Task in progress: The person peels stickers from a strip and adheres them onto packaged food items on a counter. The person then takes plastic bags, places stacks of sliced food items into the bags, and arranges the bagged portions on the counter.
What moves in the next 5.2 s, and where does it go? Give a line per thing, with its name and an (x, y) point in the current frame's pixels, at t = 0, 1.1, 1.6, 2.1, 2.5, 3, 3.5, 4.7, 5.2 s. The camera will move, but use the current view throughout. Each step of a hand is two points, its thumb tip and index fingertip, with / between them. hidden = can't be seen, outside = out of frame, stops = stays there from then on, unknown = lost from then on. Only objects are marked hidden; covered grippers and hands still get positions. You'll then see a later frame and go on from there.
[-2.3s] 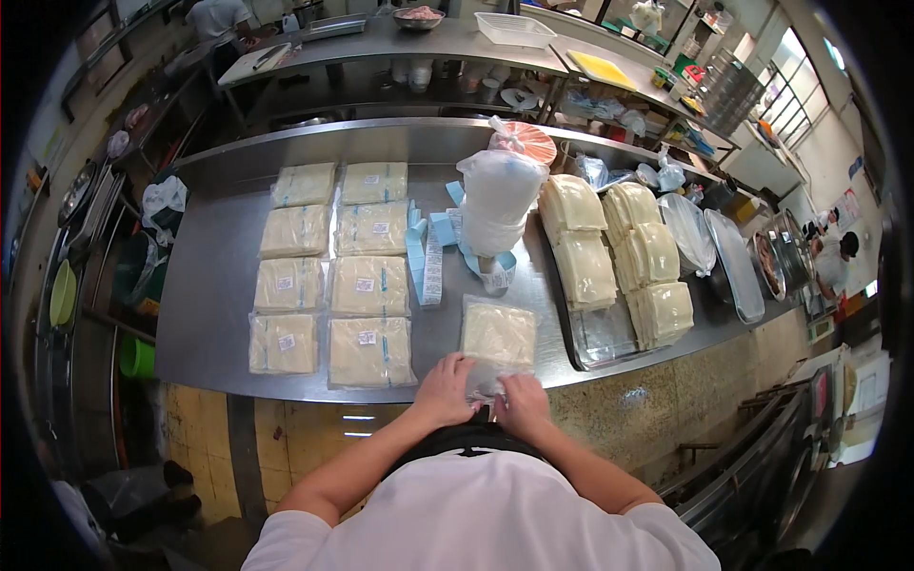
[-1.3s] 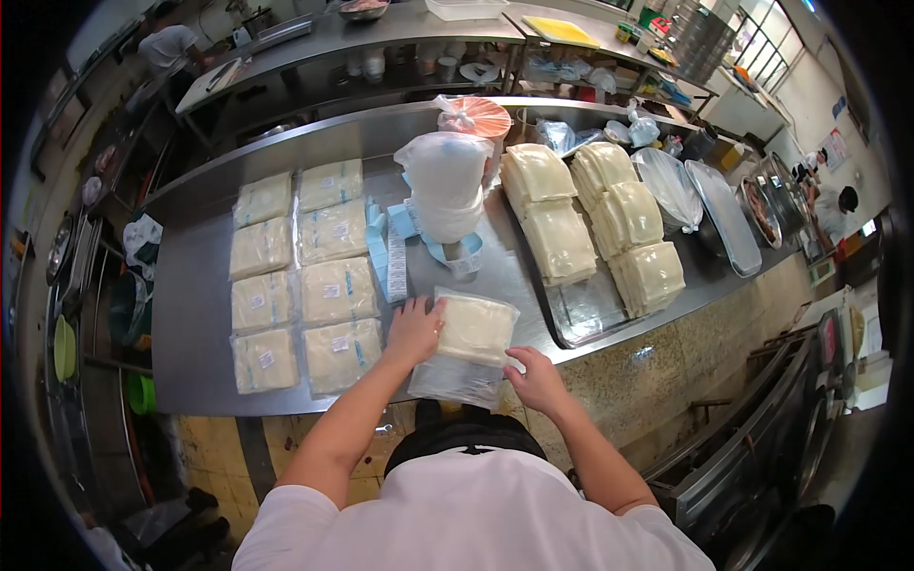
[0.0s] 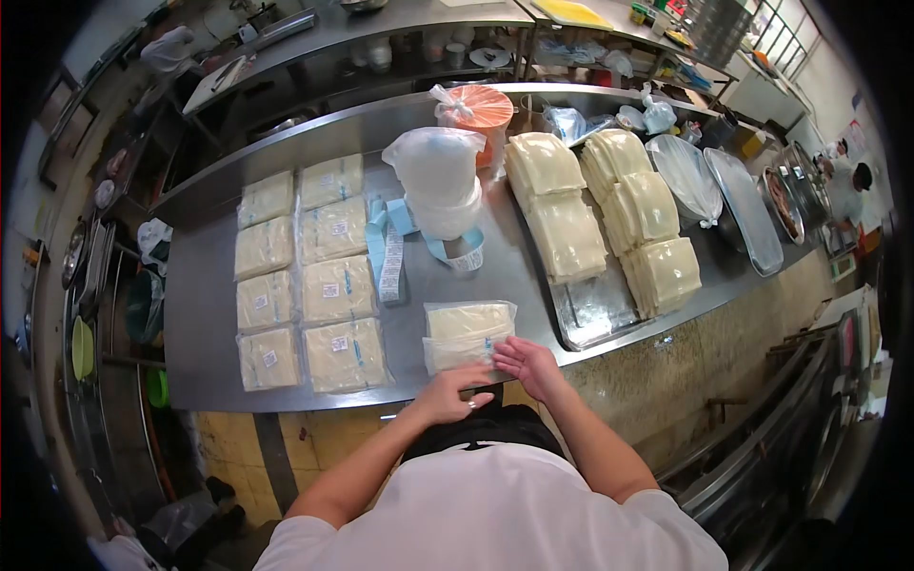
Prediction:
bagged stack of pale slices: (470, 337) (373, 300) (319, 223) (329, 179) stops
clear plastic bag: hidden hidden hidden hidden (334, 139) (399, 130) (485, 283) (423, 324) (400, 337)
left hand: (486, 399)/(489, 383) (340, 304)/(370, 292) (296, 228)/(303, 225) (305, 190)/(301, 188) (306, 210)/(301, 199) (379, 272)/(380, 260) (461, 287)/(466, 280) (433, 320)/(430, 309) (409, 330)/(409, 327)
right hand: (515, 342)/(505, 338) (413, 277)/(431, 255) (334, 210)/(341, 201) (353, 177)/(365, 170) (326, 141)/(326, 110) (431, 81)/(432, 81) (557, 249)/(550, 249) (549, 233)/(556, 207) (590, 218)/(587, 219)

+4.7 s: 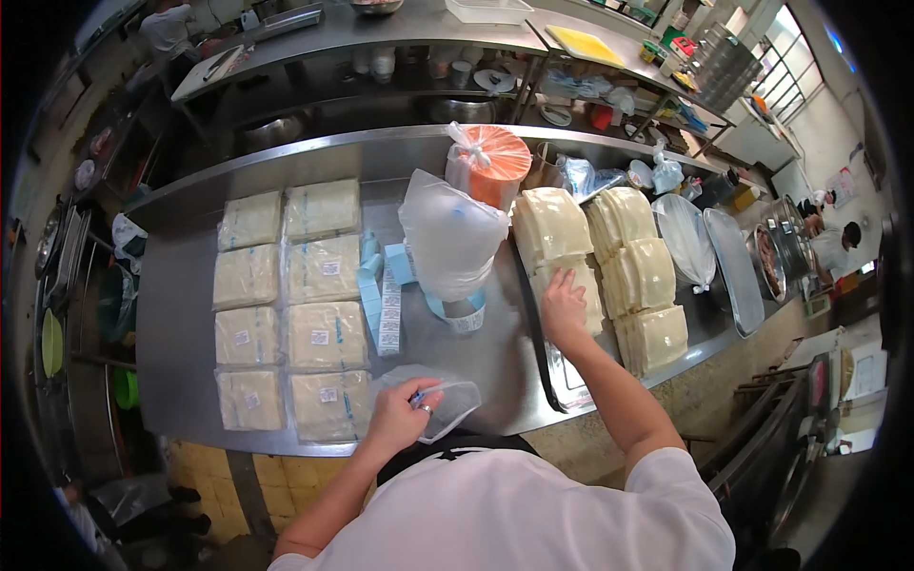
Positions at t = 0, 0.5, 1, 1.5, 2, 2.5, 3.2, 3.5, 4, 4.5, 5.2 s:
clear plastic bag: (428, 400) (403, 409) (454, 360) (465, 362) (433, 389) (442, 400) (460, 399) (488, 388) (483, 385) (469, 398) (471, 405)
stack of pale square slices: (570, 294) (572, 299) (628, 332) (507, 399) (474, 402) (479, 415) (461, 379) (490, 391) (484, 380) (470, 389) (466, 392)
left hand: (440, 397)/(435, 384) (413, 403)/(411, 398) (437, 345)/(435, 342) (468, 396)/(469, 376) (431, 441)/(425, 434) (478, 410)/(480, 396) (526, 430)/(525, 420) (482, 436)/(473, 432) (474, 442)/(467, 442) (468, 473)/(464, 474) (481, 487)/(471, 488)
right hand: (553, 299)/(563, 272) (596, 289)/(593, 288) (650, 350)/(633, 314) (517, 408)/(492, 381) (469, 408)/(464, 386) (455, 416)/(465, 391) (460, 408)/(453, 390) (495, 398)/(491, 373) (495, 378)/(484, 371) (478, 392)/(466, 384) (480, 392)/(466, 384)

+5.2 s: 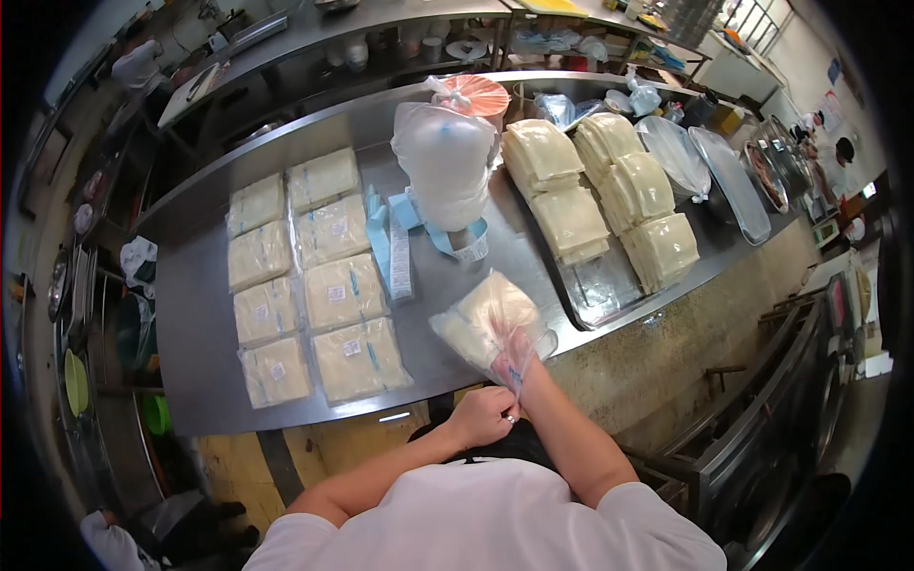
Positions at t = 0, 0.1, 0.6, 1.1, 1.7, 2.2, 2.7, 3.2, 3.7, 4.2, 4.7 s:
clear plastic bag: (493, 327) (494, 322) (516, 334) (520, 339) (485, 325) (501, 335) (512, 358) (506, 309) (490, 315) (503, 309) (489, 325)
stack of pale square slices: (487, 320) (489, 316) (510, 326) (515, 332) (484, 324) (502, 329) (503, 352) (505, 300) (491, 307) (503, 296) (489, 315)
left hand: (517, 408)/(507, 411) (521, 408)/(511, 410) (473, 345)/(471, 337) (461, 347)/(454, 343) (545, 360)/(533, 345) (536, 326)/(519, 316) (480, 297)/(487, 318) (436, 344)/(435, 362) (480, 364)/(468, 339) (456, 337)/(459, 327) (471, 321)/(465, 298)
right hand: (500, 318)/(485, 313) (501, 318)/(487, 314) (523, 333)/(502, 320) (527, 342)/(511, 322) (494, 338)/(489, 335) (513, 352)/(504, 328) (517, 369)/(504, 338) (500, 330)/(491, 293) (523, 366)/(524, 349) (563, 326)/(558, 319) (509, 312)/(512, 286)

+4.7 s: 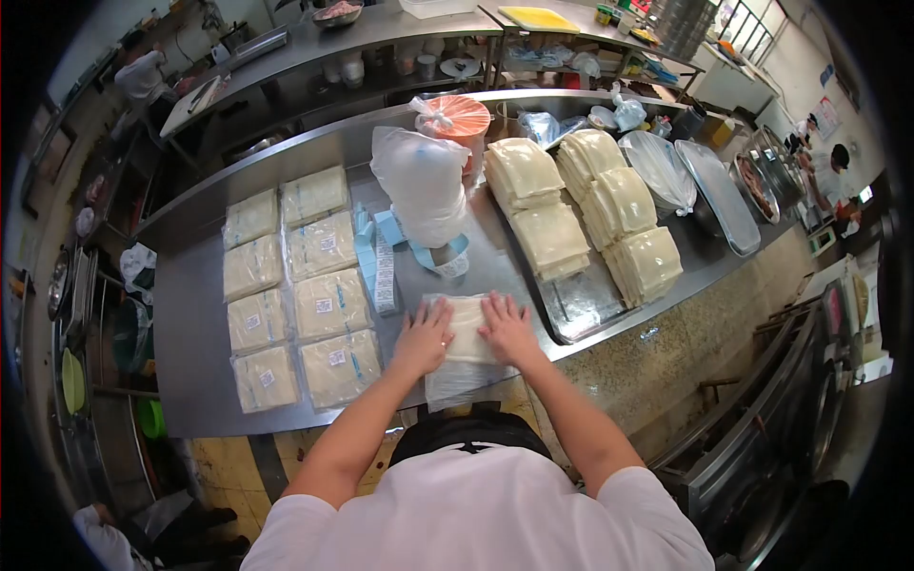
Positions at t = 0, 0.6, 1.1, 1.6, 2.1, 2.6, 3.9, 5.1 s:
clear plastic bag: (467, 338) (467, 340) (473, 326) (453, 321) (370, 335) (308, 254) (320, 243) (320, 243)
stack of pale square slices: (467, 328) (468, 333) (473, 326) (453, 321) (370, 335) (308, 254) (320, 243) (320, 243)
clear plastic bag: hidden hidden hidden hidden hidden hidden (418, 123) (458, 349)
left hand: (449, 334)/(444, 312) (427, 378)/(441, 379) (498, 377)/(492, 367) (478, 367)/(466, 325) (340, 300)/(371, 305) (285, 260)/(290, 259) (359, 278)/(362, 271) (443, 333)/(433, 331)
right hand: (486, 326)/(489, 301) (497, 381)/(502, 390) (512, 336)/(502, 333) (474, 328)/(477, 328) (350, 286)/(367, 277) (329, 235)/(336, 235) (454, 64)/(456, 82) (556, 239)/(538, 218)

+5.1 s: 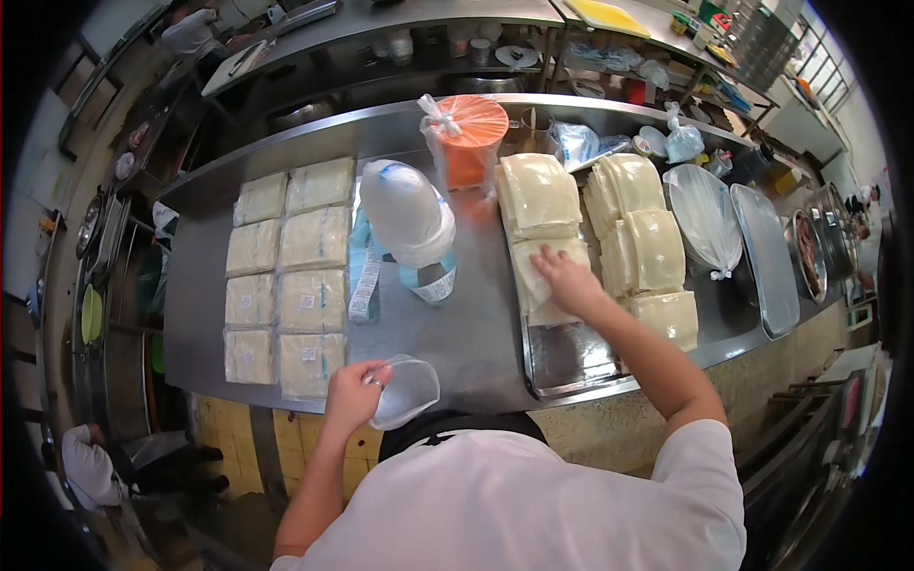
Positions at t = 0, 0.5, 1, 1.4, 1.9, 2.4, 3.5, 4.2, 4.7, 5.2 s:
clear plastic bag: (400, 390) (386, 358) (351, 365) (355, 381) (355, 369) (408, 362) (405, 381) (410, 374) (407, 410) (462, 391)
stack of pale square slices: (551, 277) (578, 295) (418, 410) (415, 399) (405, 406) (450, 362) (425, 379) (425, 360) (413, 390) (463, 365)
left hand: (387, 371)/(382, 365) (364, 337)/(365, 328) (364, 410)/(379, 399) (350, 422)/(352, 406) (420, 391)/(435, 387) (442, 407)/(447, 396) (476, 406)/(471, 403) (412, 437)/(406, 433) (356, 397)/(353, 391) (370, 383)/(376, 396)
right hand: (553, 284)/(538, 256) (617, 305)/(597, 274) (413, 433)/(406, 397) (399, 415)/(411, 390) (391, 401)/(397, 381) (449, 389)/(445, 365) (448, 379)/(433, 369) (424, 377)/(427, 356) (433, 396)/(418, 376) (443, 395)/(463, 366)

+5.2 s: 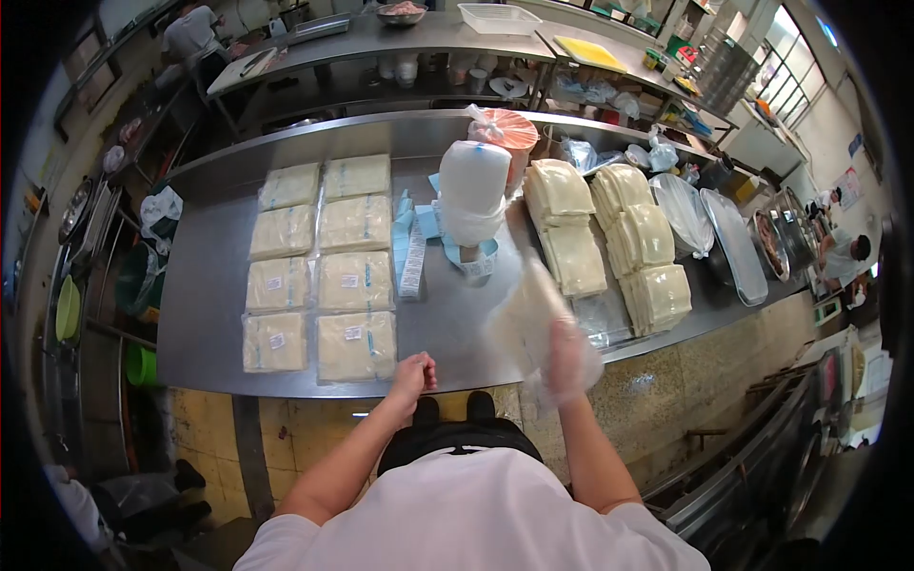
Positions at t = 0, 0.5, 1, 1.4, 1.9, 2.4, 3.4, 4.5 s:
clear plastic bag: (540, 331) (503, 319) (506, 320) (499, 327) (486, 325) (379, 307) (273, 281) (277, 281)
stack of pale square slices: (528, 317) (504, 312) (506, 307) (499, 327) (486, 325) (380, 309) (273, 281) (277, 281)
left hand: (428, 353)/(434, 366) (491, 374)/(481, 341) (471, 366)/(480, 352) (522, 367)/(513, 337) (510, 353)/(498, 322) (332, 304)/(361, 291) (247, 295)/(240, 294) (429, 255)/(419, 236)
right hand: (530, 330)/(532, 315) (522, 379)/(525, 346) (558, 354)/(546, 340) (533, 330)/(529, 321) (507, 329)/(505, 329) (410, 297)/(413, 291) (294, 288)/(304, 279) (565, 82)/(559, 91)

